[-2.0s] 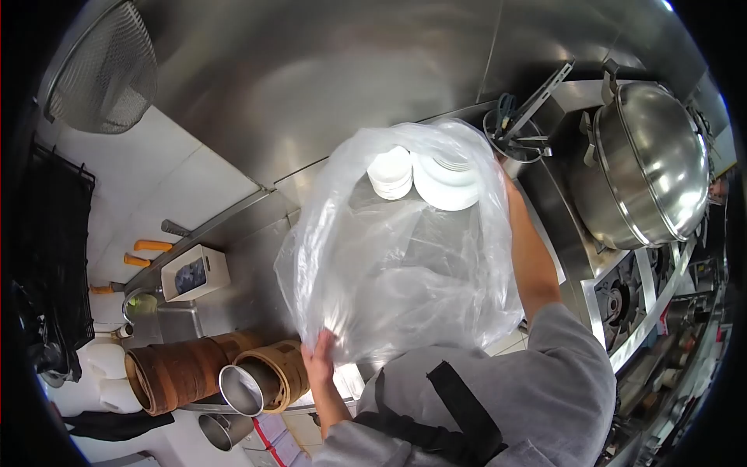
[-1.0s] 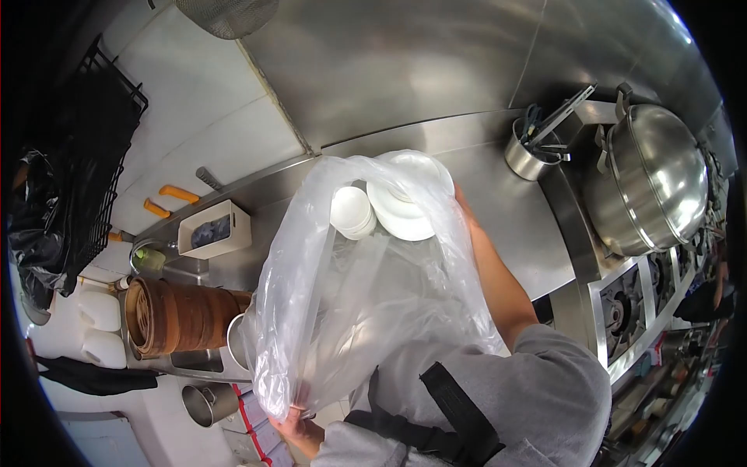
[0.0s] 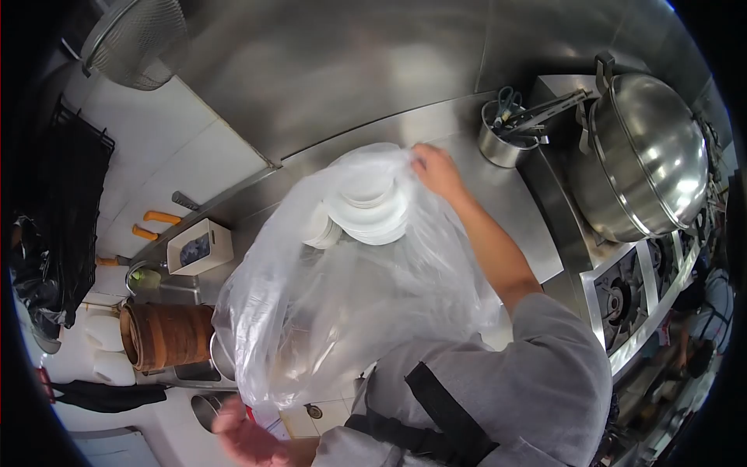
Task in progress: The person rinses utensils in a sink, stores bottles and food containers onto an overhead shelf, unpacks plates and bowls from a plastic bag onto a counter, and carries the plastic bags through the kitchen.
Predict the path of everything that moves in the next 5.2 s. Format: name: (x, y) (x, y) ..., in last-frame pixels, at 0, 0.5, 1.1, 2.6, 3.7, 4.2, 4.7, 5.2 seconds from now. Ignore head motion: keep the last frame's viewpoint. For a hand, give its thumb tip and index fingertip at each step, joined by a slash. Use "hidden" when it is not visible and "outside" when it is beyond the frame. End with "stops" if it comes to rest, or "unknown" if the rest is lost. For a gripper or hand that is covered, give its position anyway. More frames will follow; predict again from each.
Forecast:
clear plastic bag: (356, 286) (373, 267) (362, 261) (390, 283) (393, 241) stops
stack of large white plates: (369, 208) (369, 208) (369, 208) (369, 208) (370, 202) (372, 209) (430, 223) (532, 220)
stack of small white saucers: (365, 184) (365, 184) (365, 184) (365, 184) (364, 182) (369, 190) (435, 211) (541, 211)
left hand: (272, 454)/(238, 416) (375, 275)/(367, 238) (278, 198)/(290, 202) (377, 292)/(371, 279) (337, 228)/(346, 226) (335, 219)/(343, 215) (392, 230)/(397, 222) (503, 197)/(511, 201)
right hand: (411, 173)/(409, 162) (431, 169)/(431, 154) (388, 151)/(374, 159) (430, 258)/(425, 251) (413, 162)/(408, 171) (399, 177)/(389, 178) (478, 204)/(467, 193) (572, 228)/(568, 216)

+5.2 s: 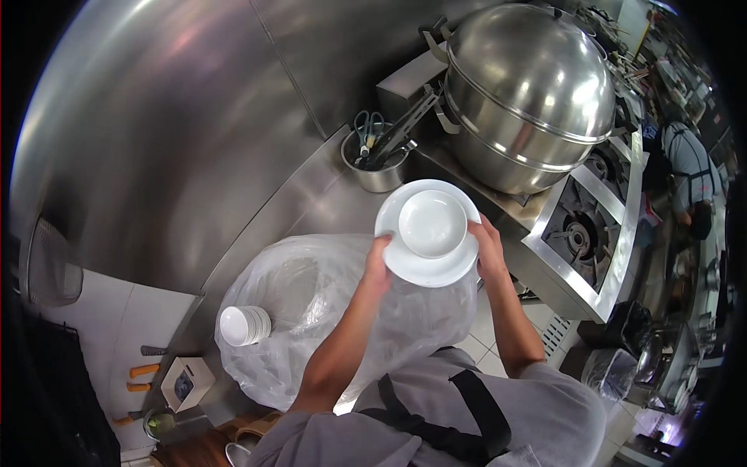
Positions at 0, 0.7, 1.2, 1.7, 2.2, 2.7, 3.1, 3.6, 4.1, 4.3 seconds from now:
clear plastic bag: (327, 309) (327, 309) (287, 333) (305, 342) (300, 349) (303, 356) (302, 350) (307, 353) (316, 344) (316, 344)
stack of large white plates: (428, 236) (370, 237) (342, 226) (330, 209) stops
stack of small white saucers: (432, 223) (373, 215) (338, 197) (323, 181) (316, 182) (300, 194) (260, 246) (280, 249) (287, 246) (287, 246)
left hand: (385, 235)/(400, 229) (328, 241)/(340, 237) (348, 282)/(339, 270) (372, 342)/(374, 340) (360, 366)/(360, 362) (361, 364)/(360, 361) (362, 363)/(361, 360) (359, 364)/(360, 360) (221, 338)/(229, 333) (236, 334)/(245, 324)
right hand: (469, 224)/(464, 210) (402, 209)/(396, 209) (365, 246)/(382, 237) (353, 219)/(365, 212) (305, 211)/(314, 171) (300, 226)/(290, 186) (265, 278)/(249, 238) (278, 267)/(268, 246) (232, 319)/(246, 305) (239, 321)/(247, 304)

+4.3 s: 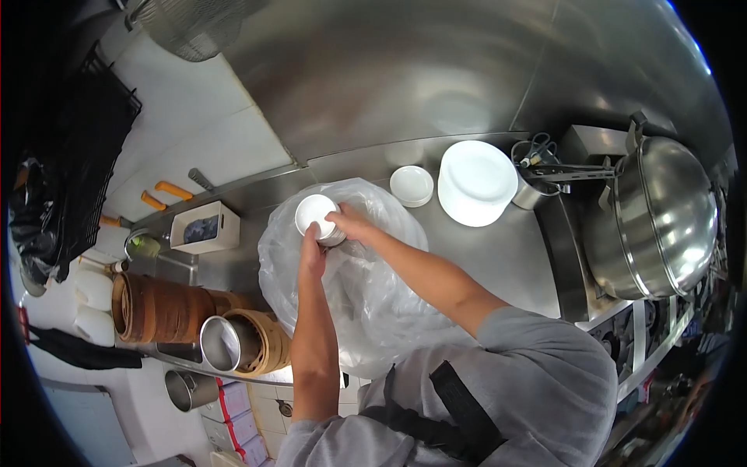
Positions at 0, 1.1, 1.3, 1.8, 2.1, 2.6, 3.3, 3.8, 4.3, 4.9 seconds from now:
clear plastic bag: (356, 286) (356, 286) (363, 271) (376, 297) (438, 356) (495, 465) outside outside outside outside
stack of small white bowls: (319, 219) (484, 248) (484, 248) (484, 248) (484, 248) (484, 248) hidden hidden hidden hidden
left hand: (314, 223)/(324, 220) (400, 237)/(396, 223) (322, 226)/(306, 220) (362, 372)/(365, 352) (420, 450)/(434, 443) outside outside outside outside unknown
right hand: (329, 214)/(341, 206) (500, 276)/(507, 272) (445, 349)/(468, 310) (382, 408)/(394, 380) (411, 445)/(437, 430) outside outside outside outside unknown

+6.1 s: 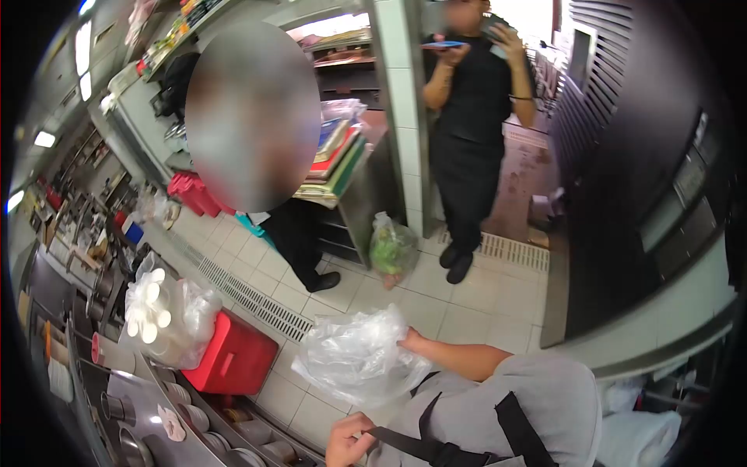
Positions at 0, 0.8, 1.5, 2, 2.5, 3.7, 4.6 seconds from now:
clear plastic bag: (360, 356) (213, 271) (195, 220) (195, 206) (171, 222) (134, 335) (117, 361)
large translucent plastic bag: hidden hidden (166, 366) (166, 366) (166, 366) (166, 366) (152, 360)
left hand: (380, 432)/(378, 429) (172, 306)/(175, 307) (224, 306)/(230, 311) (194, 276)/(198, 280) (177, 251)/(181, 256) (129, 354)/(128, 363) (125, 345)/(128, 348)
right hand: (389, 343)/(396, 324) (232, 255)/(237, 252) (206, 208)/(208, 206) (202, 198)/(206, 198) (176, 210)/(178, 213) (129, 321)/(131, 324) (113, 345)/(115, 347)

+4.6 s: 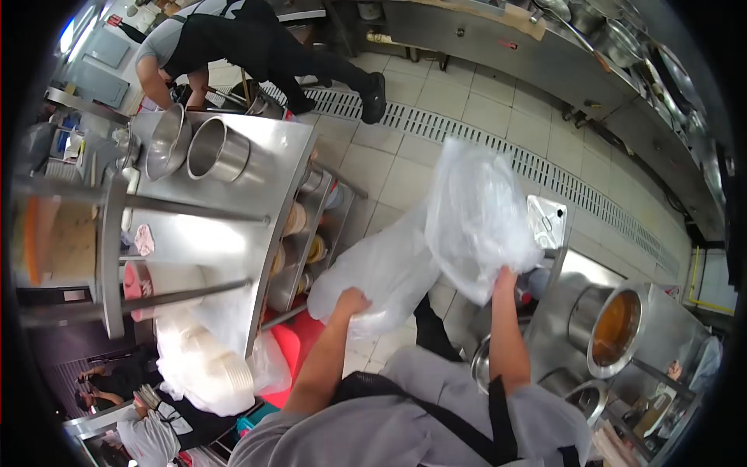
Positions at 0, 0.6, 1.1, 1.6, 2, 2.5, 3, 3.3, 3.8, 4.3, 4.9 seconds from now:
clear plastic bag: (479, 219) (500, 240) (330, 322) (331, 357) (410, 328) hidden hidden hidden hidden hidden hidden
large translucent plastic bag: (379, 274) (404, 343) (440, 362) (398, 364) (375, 357) (383, 308) (356, 305) (354, 289) (353, 298) (365, 284) (356, 300)
left hand: (370, 297)/(359, 294) (390, 375)/(395, 370) (272, 438)/(278, 399) (377, 445)/(383, 432) (253, 462)/(231, 427) (271, 372)/(268, 357) (293, 386)/(294, 378) (306, 394)/(307, 388) (312, 404)/(310, 392) outside outside
right hand: (501, 260)/(507, 251) (491, 294)/(508, 275) (374, 375)/(368, 372) (341, 379)/(329, 364) (337, 407)/(326, 397) (459, 338)/(458, 332) (424, 248)/(425, 245) (381, 230)/(380, 228) (361, 250)/(360, 247) (407, 291)/(407, 265) (347, 404)/(344, 386)

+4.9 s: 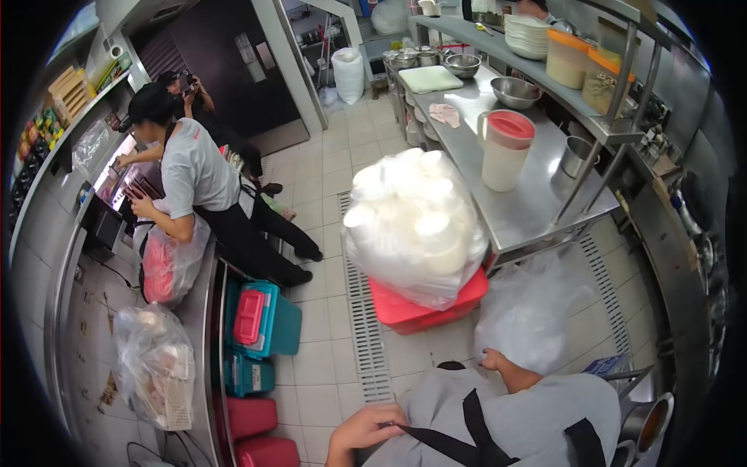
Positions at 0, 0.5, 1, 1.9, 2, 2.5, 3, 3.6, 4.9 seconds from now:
left hand: (403, 430)/(405, 426) (289, 345)/(293, 346) (254, 249)/(256, 253) (298, 109)/(302, 115) (299, 103)/(303, 108) (320, 60)/(322, 60) (349, 24)/(350, 25) (361, 30)/(362, 29) (405, 54)/(404, 56)
right hand: (478, 364)/(486, 350) (405, 335)/(413, 338) (306, 215)/(309, 213) (372, 159)/(375, 163) (365, 122)/(367, 125) (339, 33)/(337, 34) (354, 18)/(353, 20) (361, 22)/(361, 21) (414, 6)/(414, 8)

